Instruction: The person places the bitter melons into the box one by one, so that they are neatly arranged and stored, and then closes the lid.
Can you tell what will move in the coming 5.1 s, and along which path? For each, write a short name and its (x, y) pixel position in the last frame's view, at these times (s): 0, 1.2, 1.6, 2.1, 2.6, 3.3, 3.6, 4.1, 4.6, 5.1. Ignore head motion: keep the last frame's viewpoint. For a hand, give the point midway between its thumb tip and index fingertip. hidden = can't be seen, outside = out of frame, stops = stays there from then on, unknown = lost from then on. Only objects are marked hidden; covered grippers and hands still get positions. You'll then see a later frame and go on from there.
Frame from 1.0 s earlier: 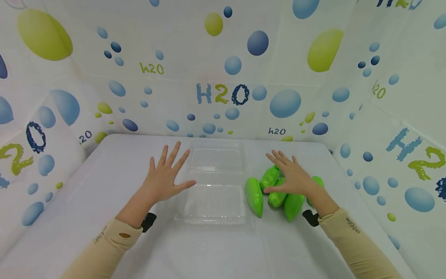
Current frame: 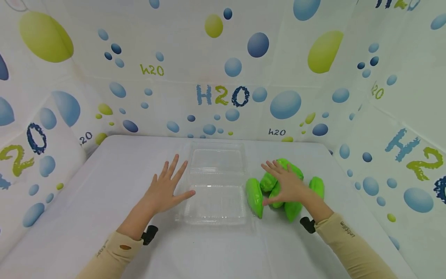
green bitter melon: (254, 197) (254, 197) (254, 197) (254, 196) (256, 194) (259, 186) (262, 181) (262, 176) (256, 175) (247, 175)
left hand: (185, 177) (188, 188) unknown
right hand: (257, 183) (249, 195) (247, 196) (247, 196) (248, 194) (252, 186) (255, 182) (256, 176) (250, 175) (241, 176)

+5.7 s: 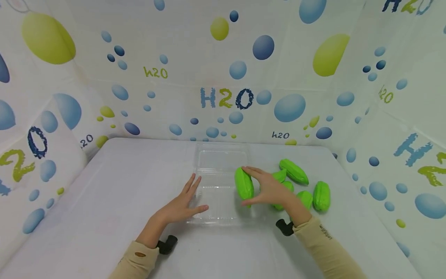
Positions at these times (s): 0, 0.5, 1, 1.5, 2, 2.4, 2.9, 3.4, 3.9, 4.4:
green bitter melon: (244, 185) (236, 189) (227, 193) (220, 196) (214, 198) (209, 200) (203, 200) stops
right hand: (237, 185) (227, 190) (219, 193) unknown

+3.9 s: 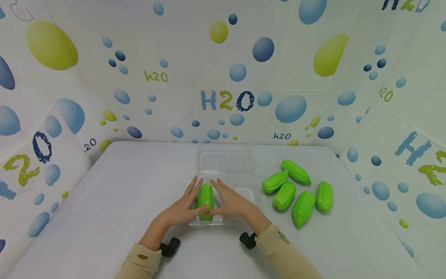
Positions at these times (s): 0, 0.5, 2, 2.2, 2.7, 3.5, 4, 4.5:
right hand: (202, 197) (214, 194) (244, 176) (247, 174) (261, 168) (269, 174) (269, 175) (268, 177)

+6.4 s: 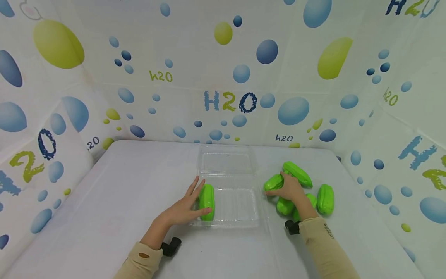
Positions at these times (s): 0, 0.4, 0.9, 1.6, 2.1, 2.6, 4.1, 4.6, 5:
green bitter melon: (275, 184) (276, 180) (278, 177) (272, 175) (268, 174) (263, 174) (236, 185) (231, 189) (228, 193)
right hand: (269, 181) (270, 178) (273, 177) (267, 175) (262, 175) (257, 174) (230, 186) (225, 191) (222, 194)

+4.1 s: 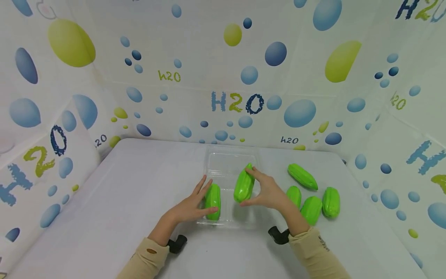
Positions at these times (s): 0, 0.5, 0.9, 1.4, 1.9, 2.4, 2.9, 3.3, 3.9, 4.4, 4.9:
green bitter melon: (244, 185) (239, 190) (235, 193) (232, 197) (230, 202) stops
right hand: (238, 186) (232, 192) (229, 195) (224, 198) (223, 203) (222, 203) (222, 203) (225, 197) (238, 187) (252, 185) (267, 181)

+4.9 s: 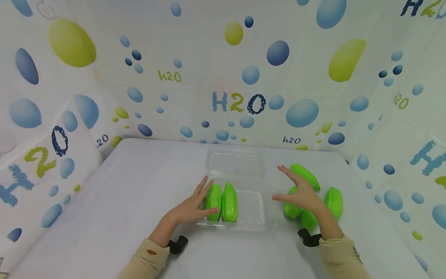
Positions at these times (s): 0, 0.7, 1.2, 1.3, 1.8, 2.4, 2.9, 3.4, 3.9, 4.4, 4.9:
green bitter melon: (293, 202) (293, 202) (293, 202) (293, 202) (293, 202) (293, 202) (294, 204) (294, 202) (294, 198) (290, 193) (284, 190)
right hand: (269, 182) (284, 182) (289, 188) unknown

